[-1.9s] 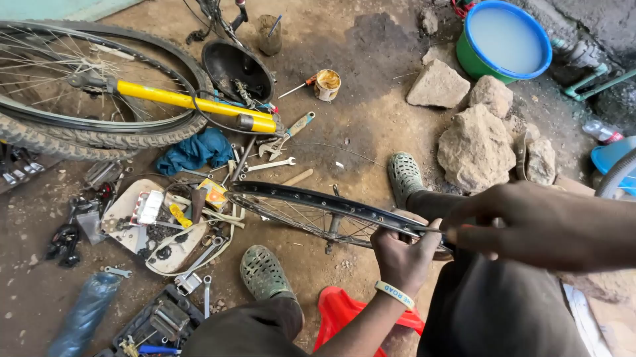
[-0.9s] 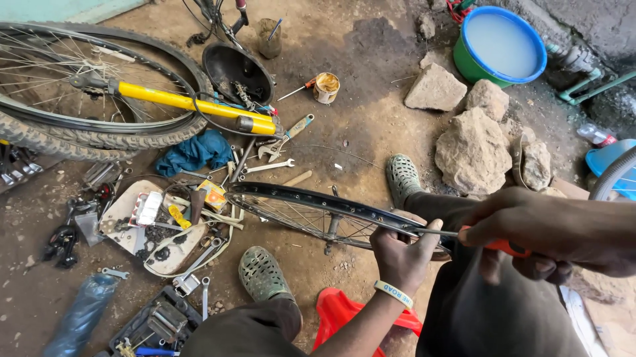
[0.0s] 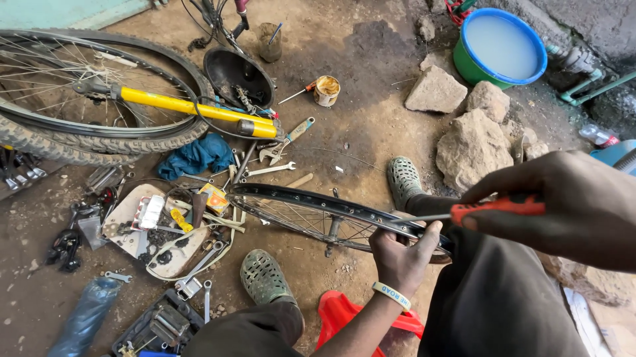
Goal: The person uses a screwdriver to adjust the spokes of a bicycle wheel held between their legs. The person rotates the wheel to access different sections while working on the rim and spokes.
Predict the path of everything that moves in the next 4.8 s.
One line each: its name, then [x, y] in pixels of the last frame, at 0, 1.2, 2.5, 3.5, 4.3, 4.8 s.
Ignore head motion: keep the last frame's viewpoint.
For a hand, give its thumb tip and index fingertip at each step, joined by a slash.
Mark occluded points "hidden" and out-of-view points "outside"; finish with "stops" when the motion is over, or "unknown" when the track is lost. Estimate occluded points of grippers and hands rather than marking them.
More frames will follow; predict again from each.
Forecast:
orange-handled screwdriver: [465, 212] [460, 225] [460, 234] [457, 222] [462, 226] [462, 230]
right hand: [463, 219]/[467, 217] [464, 231]/[463, 222] [463, 247]/[461, 250] [480, 235]/[457, 219] [470, 228]/[446, 214] [469, 227]/[468, 231]

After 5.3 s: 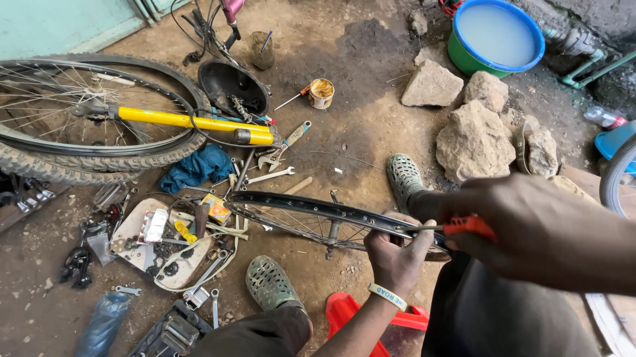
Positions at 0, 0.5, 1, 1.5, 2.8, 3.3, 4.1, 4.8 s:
orange-handled screwdriver: [453, 227] [446, 225] [446, 224] [454, 233] [451, 236] [463, 229] [418, 210] [419, 210]
left hand: [430, 221]/[419, 231] [427, 224]/[418, 229] [426, 223]/[418, 229] [429, 219]/[417, 229] [341, 243]/[334, 231] [359, 217]/[366, 219] [395, 226]/[376, 233] [421, 240]/[403, 232]
right hand: [454, 239]/[418, 216] [460, 239]/[450, 227] [461, 237]/[457, 225] [452, 241]/[468, 244] [454, 247]/[438, 227] [470, 242]/[438, 222] [420, 222]/[419, 209] [410, 223]/[414, 212]

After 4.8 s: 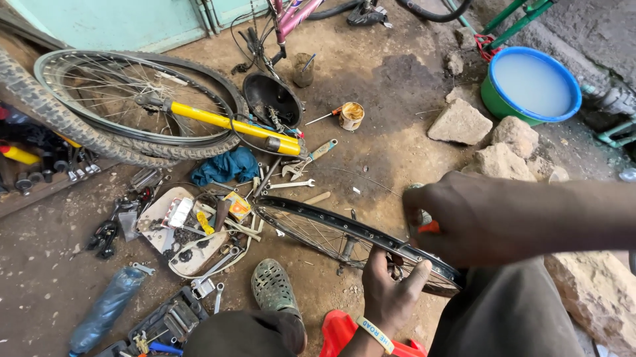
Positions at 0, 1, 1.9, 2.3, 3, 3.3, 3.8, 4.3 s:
orange-handled screwdriver: [425, 229] [463, 255] [467, 265] [460, 256] [471, 250] [466, 256] [474, 255] [472, 261]
left hand: [425, 262]/[409, 253] [444, 278]/[427, 261] [446, 279]/[430, 266] [444, 275]/[427, 261] [449, 284]/[431, 268] [446, 276]/[427, 264] stops
right hand: [415, 240]/[420, 231] [477, 262]/[470, 268] [467, 272]/[482, 283] [503, 275]/[478, 272] [510, 258]/[453, 251] [463, 260]/[454, 261] [519, 251]/[451, 243] [466, 268]/[469, 288]

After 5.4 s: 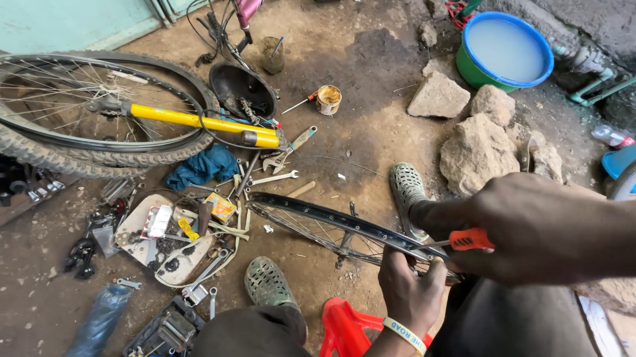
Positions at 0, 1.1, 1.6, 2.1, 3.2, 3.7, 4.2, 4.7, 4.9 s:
black bicycle wheel without tire: [349, 237] [349, 237] [350, 238] [351, 238] [362, 249] stops
orange-handled screwdriver: [457, 241] [449, 233] [452, 231] [455, 236] [455, 246] [459, 249] [482, 255] [473, 266] [469, 254]
left hand: [434, 262]/[417, 252] [434, 261]/[414, 249] [434, 260]/[414, 248] [434, 260]/[414, 242] [396, 250]/[391, 226] [398, 257]/[395, 237] [398, 255]/[391, 232] [399, 254]/[399, 236] [397, 255]/[399, 244]
right hand: [458, 259]/[414, 219] [478, 241]/[466, 232] [460, 238]/[465, 234] [448, 236]/[488, 239] [452, 255]/[477, 231] [456, 278]/[455, 230] [496, 275]/[482, 270] [480, 291]/[497, 277] [470, 276]/[454, 235]

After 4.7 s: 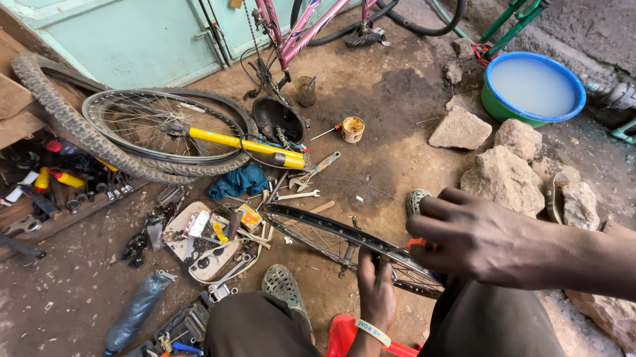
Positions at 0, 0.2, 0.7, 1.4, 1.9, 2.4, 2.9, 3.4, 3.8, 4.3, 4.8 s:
orange-handled screwdriver: [414, 244] [417, 238] [413, 247] [415, 243] [415, 237] [423, 240] [415, 233] [409, 247] [416, 237] [423, 228] [430, 236]
left hand: [385, 253]/[386, 238] [384, 254]/[387, 246] [385, 254]/[388, 250] [386, 257]/[390, 253] [386, 258]/[389, 251] [386, 253]/[386, 240] [386, 258]/[388, 248] [386, 253]/[391, 251] [386, 258]/[391, 258] stops
right hand: [416, 261]/[435, 255] [415, 253]/[407, 223] [410, 273]/[424, 263] [425, 253]/[421, 254] [410, 252]/[428, 249] [420, 236]/[465, 237] [414, 257]/[411, 212] [416, 273]/[433, 263] [414, 246]/[443, 236] [408, 241]/[415, 220] [442, 226]/[411, 244]

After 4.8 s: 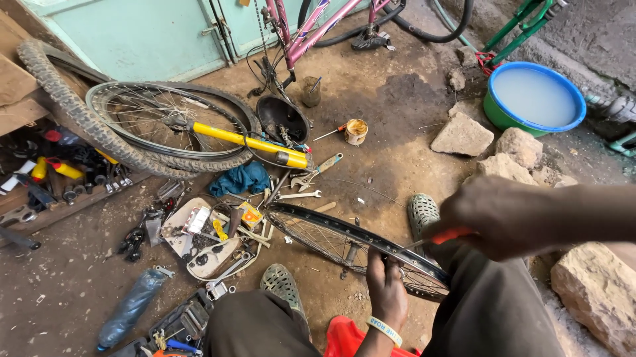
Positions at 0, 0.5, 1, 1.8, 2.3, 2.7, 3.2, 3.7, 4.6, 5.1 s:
orange-handled screwdriver: [439, 237] [433, 237] [444, 247] [438, 236] [432, 237] [431, 236] [432, 228] [436, 239] [451, 256] [450, 250]
left hand: [389, 262]/[396, 259] [386, 253]/[390, 253] [361, 247]/[363, 245] [395, 255]/[401, 258] [415, 250]/[410, 242] [414, 250]/[408, 241] [421, 255]/[414, 240] [421, 255]/[415, 246] [430, 260]/[422, 247] [426, 258]/[420, 246]
right hand: [452, 228]/[420, 245] [440, 238]/[443, 243] [473, 254]/[433, 247] [433, 247]/[429, 241] [427, 243]/[434, 244] [427, 243]/[435, 245] [436, 236]/[428, 228] [447, 249]/[436, 244] [460, 263]/[442, 265] [456, 276]/[413, 237]

